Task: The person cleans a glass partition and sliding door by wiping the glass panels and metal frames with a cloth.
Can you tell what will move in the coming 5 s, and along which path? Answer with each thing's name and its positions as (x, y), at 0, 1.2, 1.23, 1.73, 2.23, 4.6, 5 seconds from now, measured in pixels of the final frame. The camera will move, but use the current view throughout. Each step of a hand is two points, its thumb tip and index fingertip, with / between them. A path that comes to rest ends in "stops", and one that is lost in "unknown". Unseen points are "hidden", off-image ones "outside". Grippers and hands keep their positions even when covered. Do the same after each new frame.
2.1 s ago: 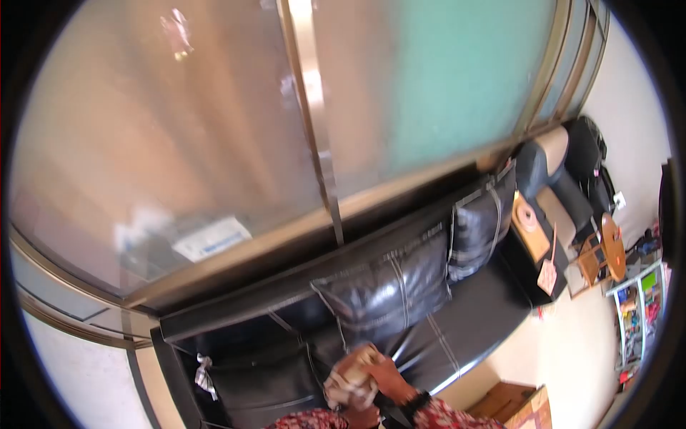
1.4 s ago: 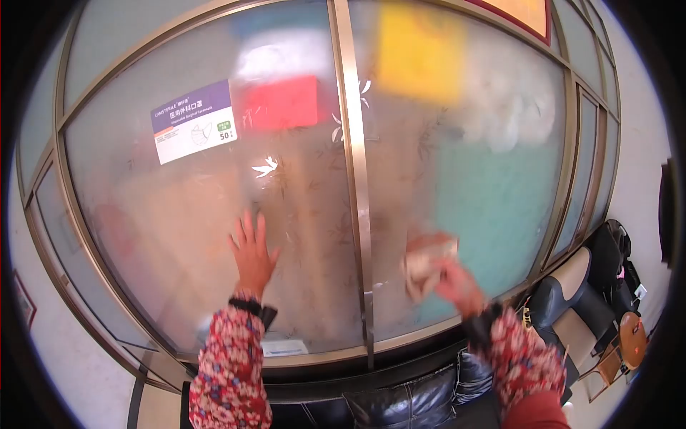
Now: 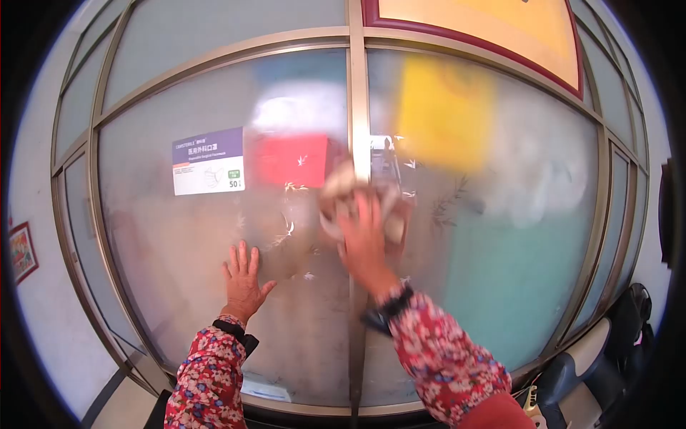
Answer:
brown and cream cleaning cloth: (361, 204) (186, 98) (178, 101) (279, 66) (160, 116) hidden hidden
left hand: (272, 284)/(254, 249) (266, 305)/(266, 277) (262, 305)/(263, 276) (183, 257)/(174, 234) (182, 253)/(174, 233) unknown
right hand: (344, 233)/(341, 214) (154, 119)/(167, 102) (147, 127)/(156, 110) (253, 78)/(268, 61) (145, 143)/(145, 128) unknown

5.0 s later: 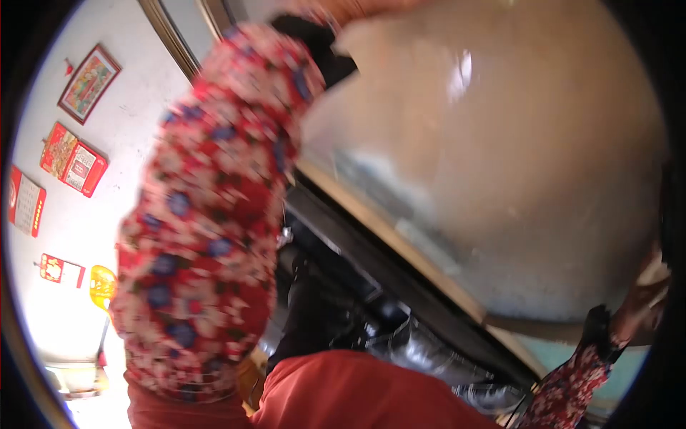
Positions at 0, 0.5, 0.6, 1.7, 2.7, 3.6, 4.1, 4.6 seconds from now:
brown and cream cleaning cloth: hidden hidden hidden hidden hidden hidden (338, 61) outside

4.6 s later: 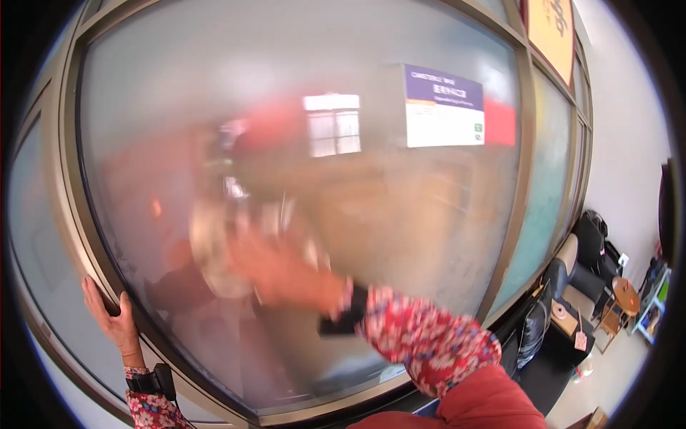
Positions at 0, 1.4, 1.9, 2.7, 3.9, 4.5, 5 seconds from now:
brown and cream cleaning cloth: (244, 247) (531, 128) (472, 27) (418, 213) (438, 318) (418, 374) (415, 374)
left hand: (117, 295)/(88, 276) (127, 289)/(87, 278) (214, 348)/(157, 339) (415, 292)/(374, 278) (382, 329)/(385, 321) (412, 412)/(395, 407) (462, 409)/(452, 411)
right hand: (259, 285)/(231, 266) (510, 121)/(520, 110) (426, 11)/outside (416, 227)/(412, 205) (420, 322)/(408, 319) (412, 385)/(398, 384) (423, 385)/(414, 386)

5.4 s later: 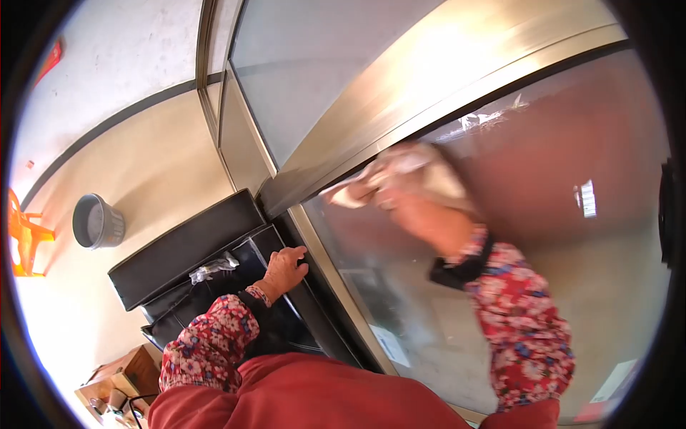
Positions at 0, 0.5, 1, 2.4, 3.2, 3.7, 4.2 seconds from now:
brown and cream cleaning cloth: (407, 175) (409, 172) (273, 204) hidden hidden hidden hidden
left hand: (304, 267)/(305, 252) (324, 266)/(326, 256) (241, 178)/(276, 174) unknown
right hand: (392, 179)/(380, 176) (398, 169)/(404, 145) (416, 243)/(419, 211) (609, 258)/(636, 240) unknown

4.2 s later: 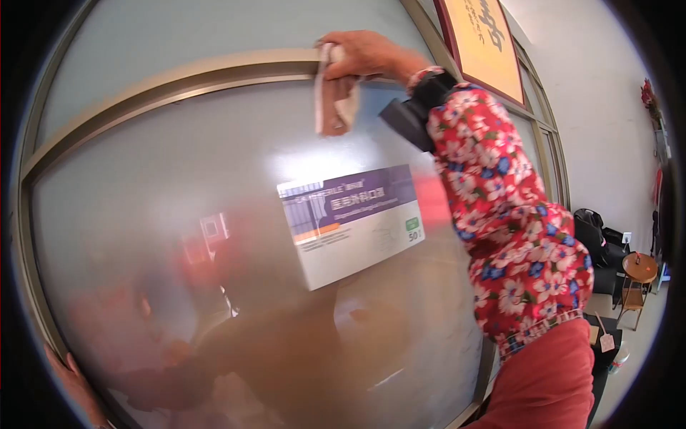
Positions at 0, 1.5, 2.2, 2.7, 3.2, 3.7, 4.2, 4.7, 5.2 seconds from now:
brown and cream cleaning cloth: (337, 88) (275, 67) (297, 23) outside (219, 290) outside (225, 199) (115, 153) (432, 77)
right hand: (329, 75)/(322, 47) (288, 43)/(299, 36) (308, 17)/(316, 10) outside (228, 228)/(200, 222) outside (269, 201)/(240, 170) (131, 139)/(141, 120) (440, 103)/(432, 91)

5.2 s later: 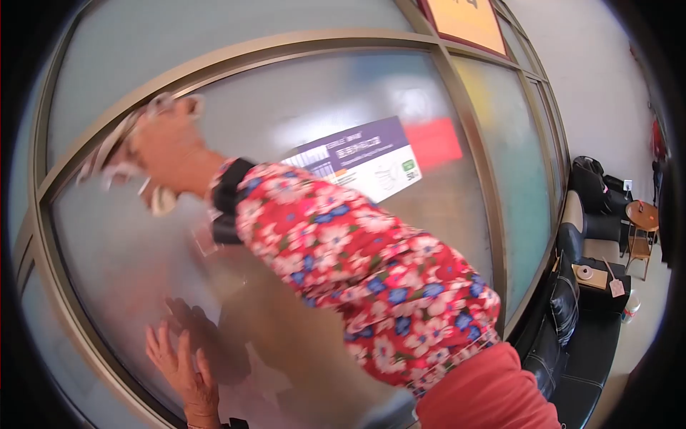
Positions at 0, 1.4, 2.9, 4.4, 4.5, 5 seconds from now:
brown and cream cleaning cloth: (131, 148) (437, 43) (479, 108) (505, 93) (494, 81) (489, 78)
left hand: (193, 351)/(182, 333) (390, 157)/(378, 123) (383, 150)/(380, 118) (488, 127)/(484, 110) (489, 128)/(484, 110) (495, 127)/(484, 109)
right hand: (148, 164)/(151, 147) (448, 49)/(443, 44) (477, 114)/(477, 100) (489, 82)/(488, 87) (474, 77)/(473, 82) (476, 77)/(477, 76)

